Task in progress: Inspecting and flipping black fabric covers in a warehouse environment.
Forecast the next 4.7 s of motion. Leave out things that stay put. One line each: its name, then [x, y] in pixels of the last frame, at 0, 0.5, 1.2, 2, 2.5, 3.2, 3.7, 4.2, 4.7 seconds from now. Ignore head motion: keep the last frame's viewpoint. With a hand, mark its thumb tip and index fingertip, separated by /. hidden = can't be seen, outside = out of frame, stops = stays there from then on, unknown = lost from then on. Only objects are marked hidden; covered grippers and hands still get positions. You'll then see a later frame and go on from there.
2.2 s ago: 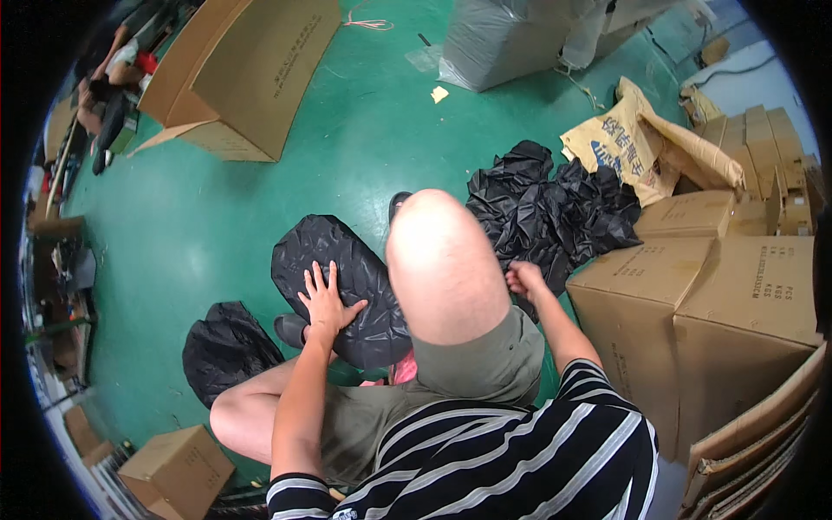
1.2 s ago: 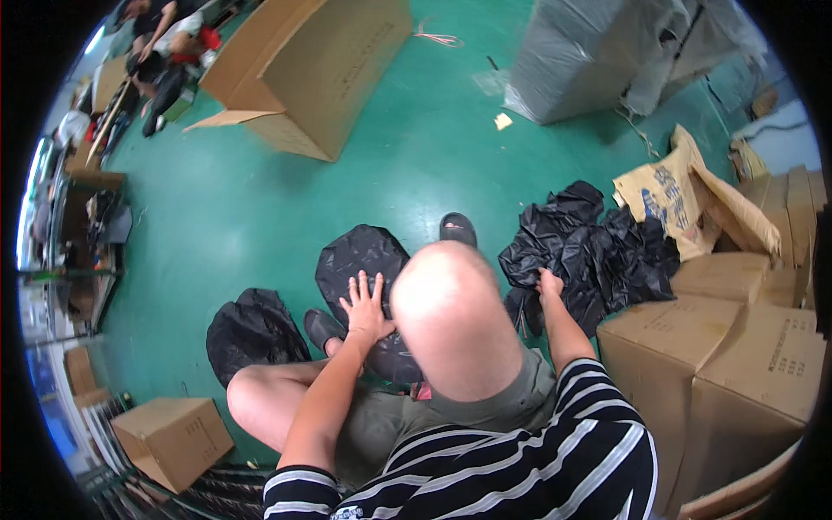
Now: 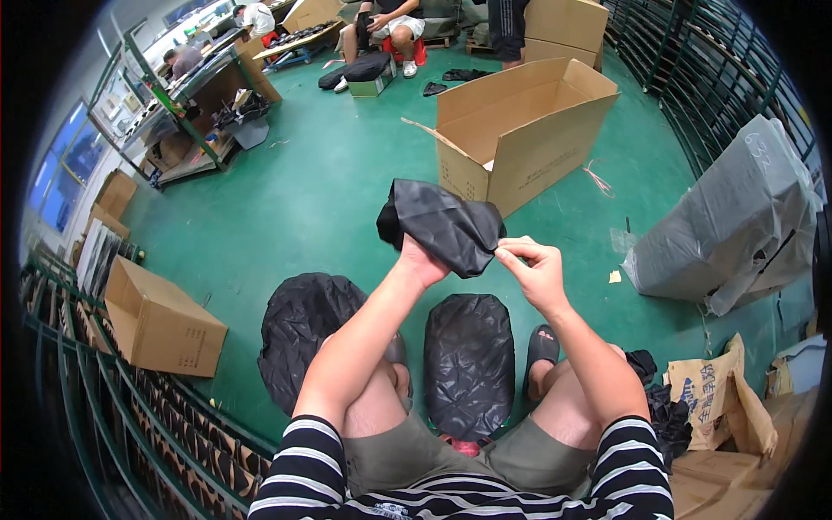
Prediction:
black fabric cover: [445, 226] [477, 228] [476, 248] [484, 223] [492, 255] [488, 224] [500, 273] [502, 302] [498, 263]
left hand: [430, 202]/[460, 202] [490, 256]/[493, 243] [495, 260]/[498, 246] [456, 202]/[467, 201] [473, 205]/[491, 215] [491, 215]/[509, 231] [482, 229]/[470, 203] [501, 262]/[507, 266] [478, 222]/[490, 233]
right hand: [501, 256]/[500, 253] [544, 220]/[525, 230] [498, 266]/[498, 234] [500, 268]/[499, 255] [513, 237]/[515, 245] [487, 270]/[526, 214] [527, 235]/[510, 248] [538, 234]/[517, 253] [542, 232]/[537, 239]

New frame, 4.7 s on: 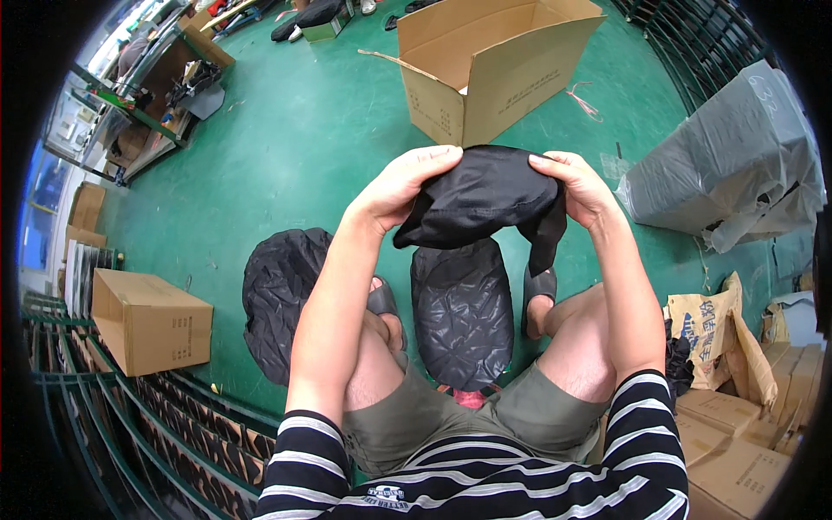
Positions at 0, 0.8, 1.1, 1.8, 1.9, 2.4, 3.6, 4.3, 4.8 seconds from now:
black fabric cover: [484, 198] [483, 198] [503, 182] [514, 192] [502, 182] [463, 162] [433, 131] [490, 172] [527, 180]
left hand: [455, 151]/[471, 163] [460, 153]/[495, 154] [504, 200]/[514, 180] [495, 218]/[511, 200] [487, 200]/[502, 177] [413, 124]/[453, 110] [376, 112]/[417, 90] [431, 130]/[490, 129] [498, 177]/[517, 181]
right hand: [533, 159]/[528, 167] [512, 152]/[500, 180] [536, 137]/[523, 149] [547, 128]/[539, 159] [529, 138]/[522, 171] [481, 200]/[503, 197] [479, 205]/[486, 195] [503, 169]/[507, 187] [570, 128]/[571, 152]

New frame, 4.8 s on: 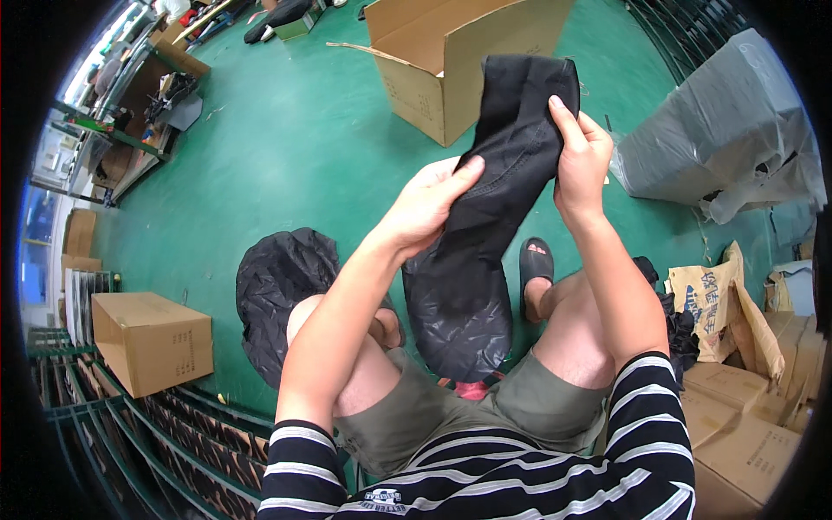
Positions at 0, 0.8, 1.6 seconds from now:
black fabric cover: [510, 162] [525, 143] [532, 137]
left hand: [477, 161]/[499, 164] [492, 207]/[501, 140] [481, 184]/[480, 134]
right hand: [553, 103]/[556, 128] [575, 109]/[566, 112] [580, 109]/[593, 146]

